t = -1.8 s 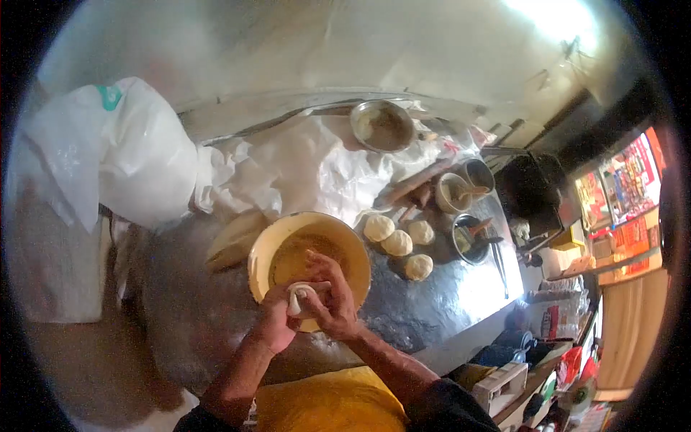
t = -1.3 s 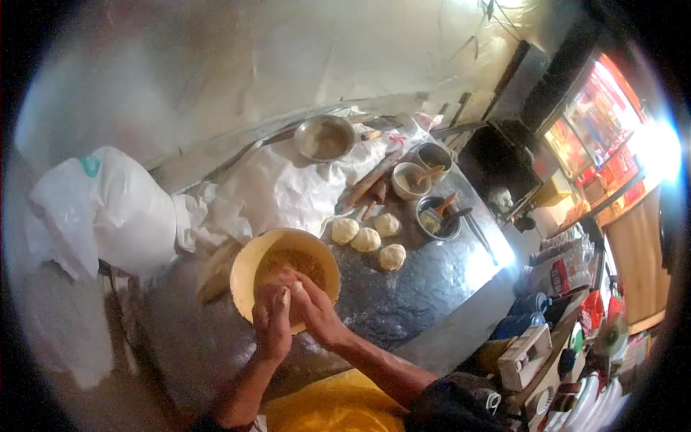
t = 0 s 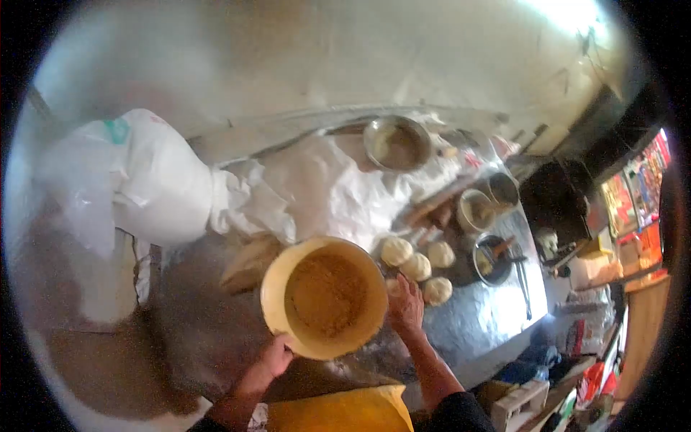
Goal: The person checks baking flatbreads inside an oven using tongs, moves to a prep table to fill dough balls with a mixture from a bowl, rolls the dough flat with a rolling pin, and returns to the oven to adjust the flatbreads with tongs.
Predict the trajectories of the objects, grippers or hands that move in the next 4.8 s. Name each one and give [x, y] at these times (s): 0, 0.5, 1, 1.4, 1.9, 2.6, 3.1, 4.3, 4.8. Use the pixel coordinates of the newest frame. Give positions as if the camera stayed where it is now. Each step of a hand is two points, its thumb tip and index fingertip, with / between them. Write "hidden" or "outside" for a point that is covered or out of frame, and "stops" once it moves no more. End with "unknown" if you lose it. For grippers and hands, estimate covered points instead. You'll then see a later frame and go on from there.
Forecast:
yellow enamel bowl of filling: [324, 297] [251, 165] stops
long wooden rolling pin: [435, 201] [435, 201] [435, 201] [435, 201] [435, 201] [435, 201] [435, 201] [436, 206] [442, 314]
filled dough ball: [394, 287] [392, 289] [389, 293] [397, 300] [397, 300] [337, 362] [328, 343] stops
small dough ball: [396, 252] [396, 252] [396, 252] [390, 253] [301, 301] [277, 298] stops
filled dough ball: [416, 267] [416, 267] [416, 267] [421, 268] [331, 308] [300, 272] stops
filled dough piece: [439, 255] [439, 255] [439, 255] [438, 253] [349, 291] [328, 267] stops
filled dough piece: [437, 291] [437, 291] [437, 291] [431, 294] [415, 311] [376, 347] [369, 321] stops
left hand: [288, 339]/[289, 329] [237, 206]/[243, 203] [380, 292]/[380, 265] [417, 285]/[427, 257] [333, 321]/[332, 294] [341, 360]/[341, 341] [384, 334]/[379, 308] [423, 229]/[412, 211] [378, 342]/[340, 340]
right hand: [387, 297]/[398, 278] [380, 290]/[384, 280] [394, 295]/[406, 278] [435, 267]/[447, 250] [359, 313]/[366, 289] [342, 384]/[361, 348] [476, 312]/[472, 306] [483, 292]/[475, 292] [447, 319]/[444, 300]

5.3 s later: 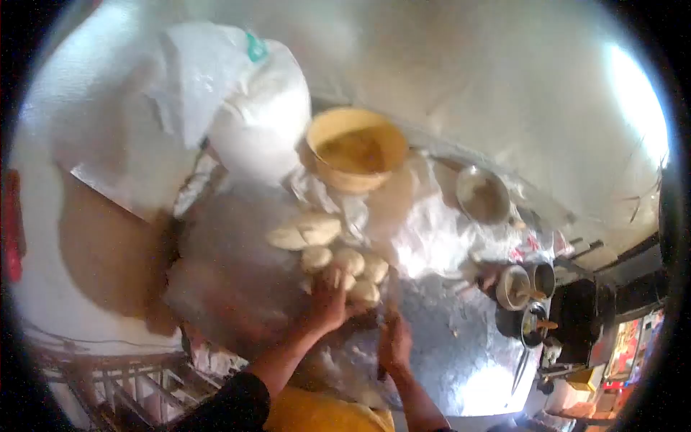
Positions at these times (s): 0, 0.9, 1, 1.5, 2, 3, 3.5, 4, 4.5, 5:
long wooden rolling pin: [388, 326] [423, 357] [423, 359] [424, 358] [419, 354] [471, 352] [470, 352] [474, 353] [468, 365] [467, 364]
filled dough ball: [337, 283] [366, 303] stops
filled dough piece: [373, 268] [373, 268] [373, 268] [373, 268] [373, 268] [373, 268] [392, 291] [388, 324] [396, 339] [412, 343]
filled dough piece: [364, 293] [327, 277] stops
left hand: [361, 309]/[343, 269] [284, 159]/[285, 157] [304, 181]/[305, 178] [328, 221]/[329, 216] [198, 198]/[202, 191] [338, 294]/[353, 284] [387, 308]/[400, 282] [392, 341]/[406, 320] [404, 343]/[409, 321] [416, 351]/[426, 333]
right hand: [382, 330]/[393, 315] [416, 365]/[430, 354] [415, 366]/[430, 354] [416, 364]/[430, 354] [413, 365]/[425, 353] [470, 364]/[483, 351] [468, 363]/[482, 350] [469, 362]/[482, 350] [463, 373]/[476, 359] [461, 377]/[477, 361]

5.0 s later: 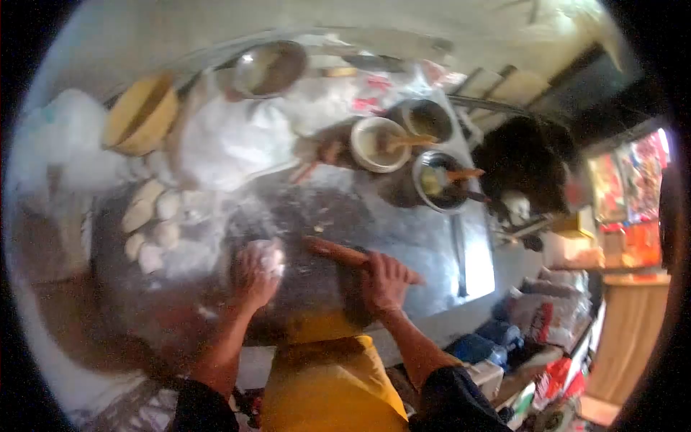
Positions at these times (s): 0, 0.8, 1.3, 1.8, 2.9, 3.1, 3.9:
long wooden rolling pin: [363, 260] [338, 231] [338, 231] [338, 231] [366, 251] [375, 248] [371, 253]
filled dough piece: [266, 260] [287, 270] [294, 290] [303, 280] [283, 280] [288, 275] [287, 289]
left hand: [278, 267]/[274, 243] [289, 282]/[291, 252] [301, 296]/[315, 284] [289, 277]/[312, 265] [294, 285]/[282, 263] [296, 284]/[295, 260] [312, 306]/[300, 278]
right hand: [366, 278]/[375, 251] [319, 276]/[323, 246] [314, 283]/[316, 259] [333, 258]/[307, 258] [386, 269]/[391, 250] [395, 270]/[401, 253] [392, 280]/[402, 258]

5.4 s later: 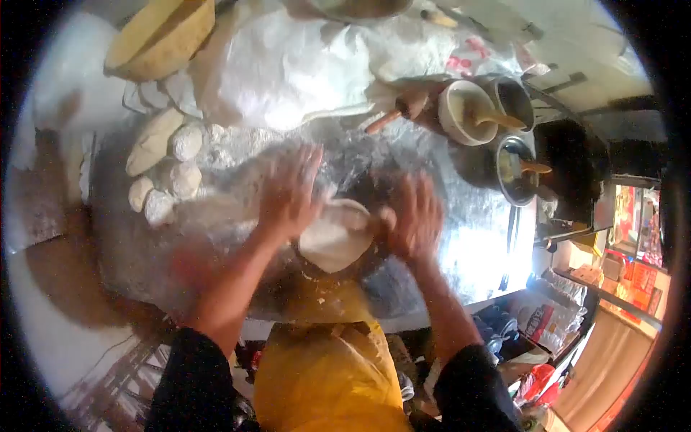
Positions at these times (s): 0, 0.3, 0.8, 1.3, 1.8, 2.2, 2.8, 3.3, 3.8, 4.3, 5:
long wooden rolling pin: [354, 219] [348, 237] [363, 200] [374, 299] [392, 254] [366, 301] [350, 211] [354, 215] [354, 240] [357, 260] [471, 289]
filled dough piece: [336, 235] [336, 240] [339, 223] [345, 223] [362, 190] [320, 245] [328, 236] [337, 216] [338, 220] [338, 229] [395, 184]
left hand: [323, 198]/[318, 157] [329, 231]/[315, 184] [358, 173]/[343, 134] [324, 204]/[307, 163] [345, 174]/[345, 159] [311, 266]/[317, 240] [326, 191]/[316, 149] [337, 210]/[323, 167] [338, 236]/[322, 188] [346, 281]/[322, 229] [391, 209]/[403, 193]
right hand: [381, 218]/[409, 185] [378, 235]/[405, 200] [386, 193]/[407, 162] [404, 306]/[405, 286] [390, 276]/[386, 254] [394, 310]/[390, 289] [373, 212]/[396, 174] [376, 228]/[400, 189] [376, 254]/[399, 216] [376, 267]/[388, 233] [457, 304]/[478, 284]

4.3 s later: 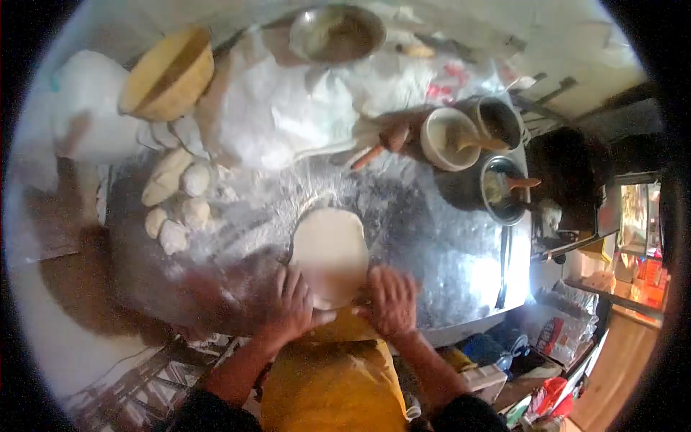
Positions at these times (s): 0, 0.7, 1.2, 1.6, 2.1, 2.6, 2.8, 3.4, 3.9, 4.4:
long wooden rolling pin: [343, 284] [457, 306] [363, 235] [363, 230] [353, 249] [449, 255] [450, 257] [443, 249] [449, 254] [448, 254]
filled dough piece: [329, 257] [367, 216] [334, 285] [328, 290] [332, 285] [351, 247] [356, 263] [248, 271] [242, 268] [242, 268]
filled dough piece: [195, 213] [195, 213] [195, 213] [195, 213] [195, 213] [195, 213] [195, 213] [195, 213] [208, 210] [311, 219]
left hand: [336, 303]/[315, 257] [366, 239]/[376, 225] [311, 339]/[318, 330] [303, 352]/[306, 344] [306, 348]/[312, 340] [353, 219]/[351, 209] [348, 263]/[344, 248] [246, 272]/[237, 269] [226, 225]/[218, 197] [333, 234]/[314, 203]
right hand: [365, 291]/[375, 260] [448, 324]/[468, 304] [340, 222]/[357, 189] [343, 203]/[363, 170] [346, 252]/[344, 227] [445, 264]/[461, 253] stops

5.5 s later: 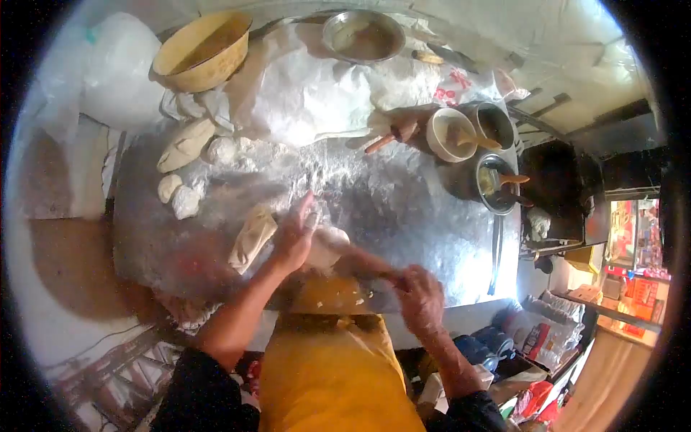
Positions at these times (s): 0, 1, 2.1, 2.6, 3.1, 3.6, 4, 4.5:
long wooden rolling pin: [378, 267] [337, 242] [405, 233] [358, 297] [363, 283] [355, 301] [353, 215] [359, 220]
filled dough piece: [326, 247] [330, 238] [334, 215] [338, 214] [351, 193] [336, 238] stops
left hand: [321, 217]/[312, 192] [334, 226]/[324, 187] [352, 319]/[357, 284] [341, 198]/[348, 173] [330, 218]/[342, 210] [338, 253]/[344, 220] [331, 196]/[327, 164] [342, 196]/[336, 169]
right hand: [401, 286]/[403, 270] [359, 242]/[384, 216] [418, 265]/[430, 250] [395, 306]/[393, 288] [391, 297]/[390, 279] [385, 311]/[384, 296] [377, 219]/[394, 195] [381, 221]/[403, 196]

